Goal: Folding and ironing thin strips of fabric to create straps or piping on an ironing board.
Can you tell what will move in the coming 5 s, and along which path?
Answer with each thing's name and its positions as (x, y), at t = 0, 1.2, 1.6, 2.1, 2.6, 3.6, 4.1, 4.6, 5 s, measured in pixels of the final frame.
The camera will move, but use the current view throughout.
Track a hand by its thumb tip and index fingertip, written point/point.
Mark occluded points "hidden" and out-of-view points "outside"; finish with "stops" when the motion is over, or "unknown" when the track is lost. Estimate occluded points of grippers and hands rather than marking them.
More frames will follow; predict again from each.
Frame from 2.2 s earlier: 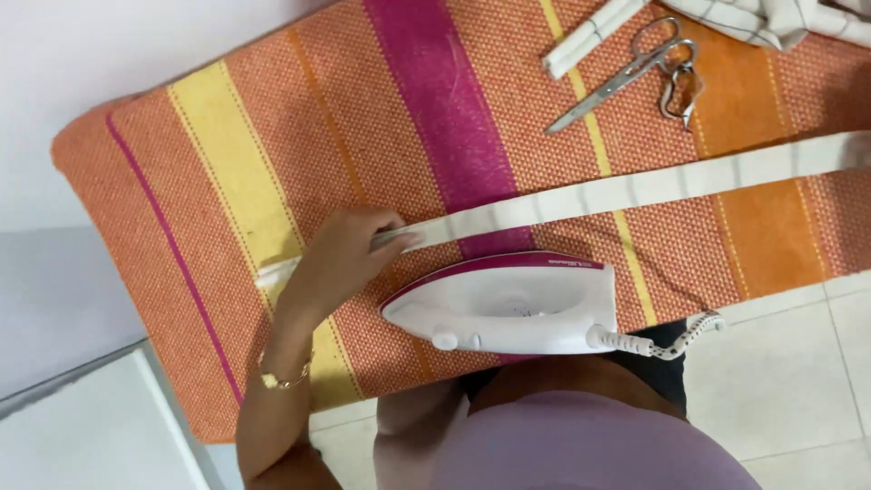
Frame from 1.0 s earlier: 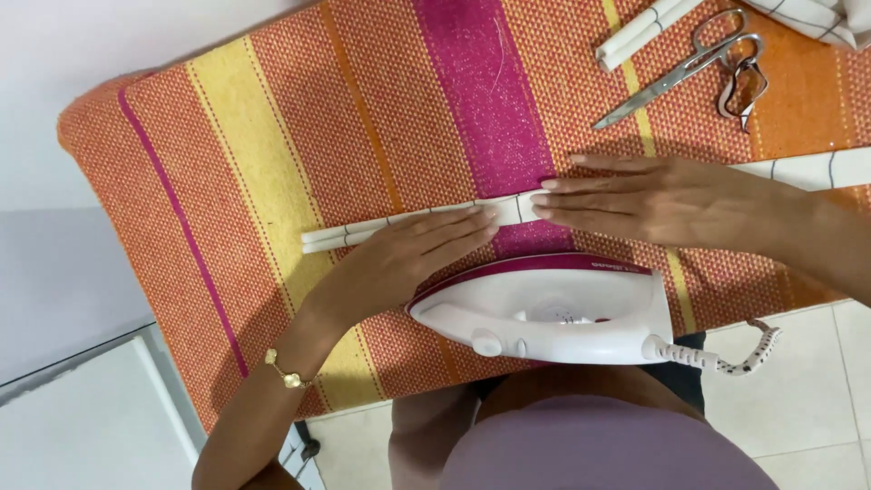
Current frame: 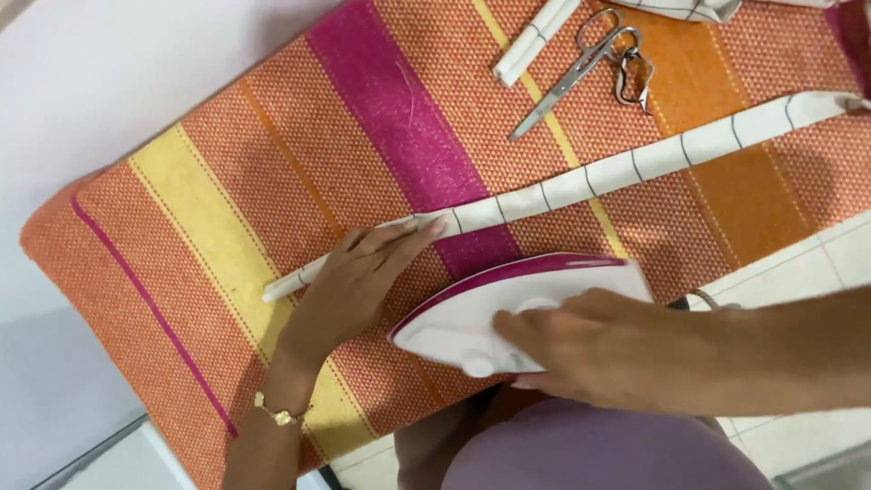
white and magenta iron: (517, 310) (670, 181) (657, 181) (654, 183) (652, 183) (587, 194) (627, 205) (583, 213) (543, 213)
white checked fabric strip: (544, 196) (501, 216) (500, 218) (497, 220) (496, 221) (441, 249) (457, 244) (436, 253) (411, 262)
left hand: (372, 266)/(436, 225) (426, 251)/(418, 238) (428, 254)/(416, 255) (429, 258)/(417, 253) (426, 251)/(407, 262) (413, 253)/(406, 269) (417, 251)/(404, 271) (414, 250)/(403, 272) (392, 277)/(378, 268)
right hand: (523, 384)/(517, 337) (683, 229)/(690, 189) (681, 231)/(677, 178) (674, 235)/(678, 183) (666, 230)/(670, 176) (595, 249)/(601, 191) (641, 258)/(643, 201) (585, 269)/(610, 211) (546, 267)/(561, 212)

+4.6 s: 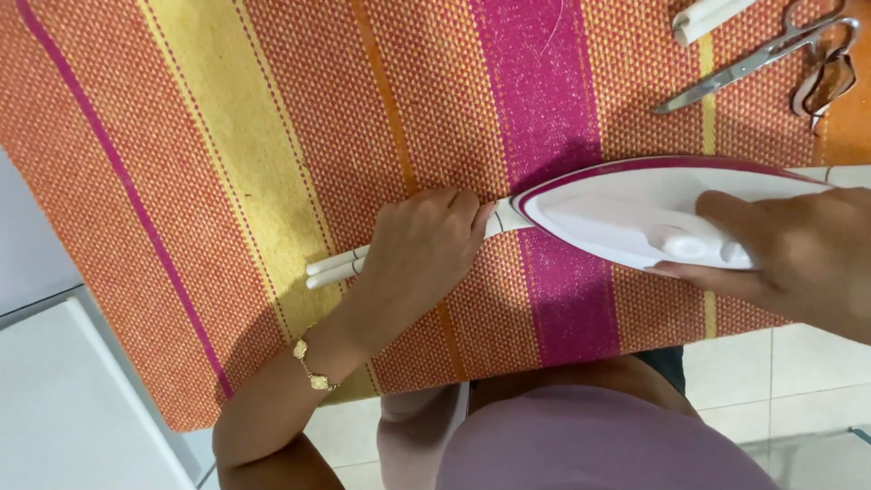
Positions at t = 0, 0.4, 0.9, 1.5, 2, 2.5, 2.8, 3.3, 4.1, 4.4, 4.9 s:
white and magenta iron: (674, 215) (638, 204) (639, 204) (641, 204) (642, 204) (635, 202) (632, 207) (659, 194) (628, 205) (601, 207) (603, 207)
white checked fabric strip: (504, 215) (481, 220) (481, 224) (484, 224) (480, 228) (475, 223) (468, 226) (494, 218) (459, 225) (434, 232) (435, 232)
left hand: (492, 208)/(465, 228) (460, 233)/(447, 218) (462, 233)/(451, 240) (462, 241)/(441, 246) (455, 243)/(443, 241) (453, 232)/(438, 243) (455, 236)/(438, 241) (454, 235)/(433, 244) (428, 236)/(421, 243) (428, 245)/(411, 244) (430, 244)/(409, 250)
right hand: (671, 280)/(719, 225) (634, 267)/(671, 212) (636, 267)/(669, 208) (637, 266)/(670, 207) (640, 278)/(673, 221) (637, 271)/(661, 214) (630, 272)/(661, 220) (656, 253)/(693, 189) (633, 271)/(650, 208) (610, 267)/(634, 206) (611, 269)/(642, 208)

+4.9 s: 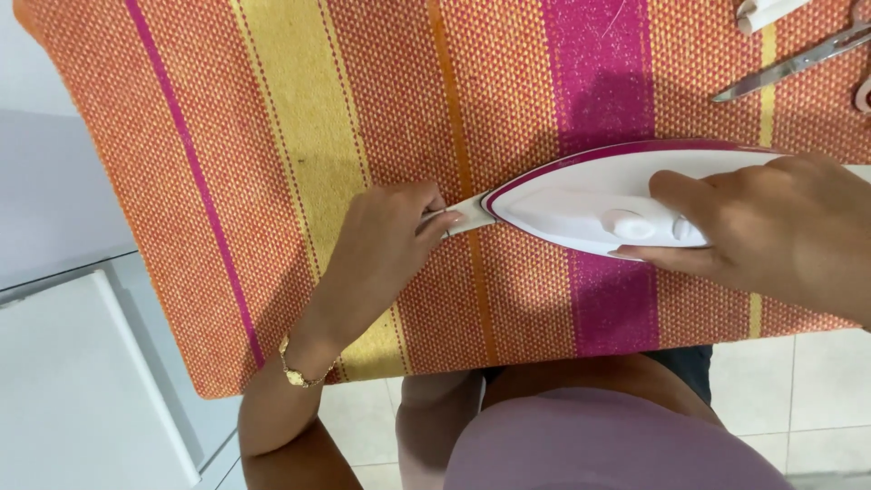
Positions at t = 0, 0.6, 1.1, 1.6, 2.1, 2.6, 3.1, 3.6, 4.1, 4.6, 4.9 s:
white and magenta iron: (637, 199) (640, 198) (600, 197) (594, 197) (590, 202) (594, 182) (694, 179) (718, 211) (616, 187) (759, 300) outside
white checked fabric strip: (471, 212) (473, 212) (437, 219) (433, 220) (432, 217) (464, 210) (557, 197) (539, 201) (450, 212) (657, 190) (693, 190)
left hand: (465, 223)/(444, 228) (466, 228)/(444, 226) (426, 226)/(426, 232) (424, 225)/(419, 235) (421, 224)/(400, 236) (420, 221)/(396, 237) (415, 224)/(394, 233) (414, 225)/(392, 238) (416, 223)/(394, 232) (430, 237)/(393, 244) (526, 214)/(493, 218)
right hand: (642, 260)/(676, 202) (641, 260)/(681, 200) (606, 262)/(640, 216) (602, 262)/(627, 203) (596, 266)/(627, 210) (599, 253)/(628, 192) (683, 241)/(730, 184) (711, 275)/(742, 207) (596, 258)/(626, 199) (737, 359)/(764, 301) (870, 313)/outside

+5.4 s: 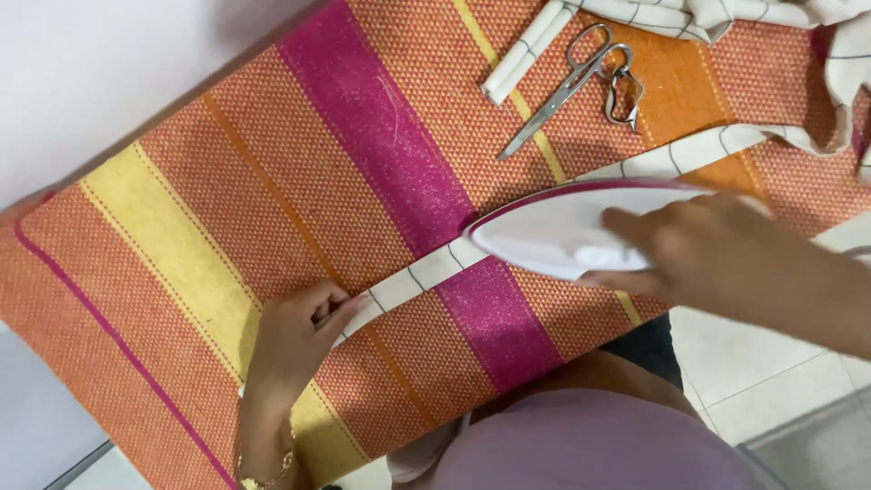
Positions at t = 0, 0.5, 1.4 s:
white and magenta iron: (599, 231) (643, 220) (558, 306)
white checked fabric strip: (452, 257) (497, 231) (503, 215)
left hand: (365, 304)/(348, 331) (352, 312)/(337, 336) (333, 314)/(332, 320)
right hand: (594, 286)/(613, 236) (636, 255)/(688, 224) (598, 265)/(594, 215)

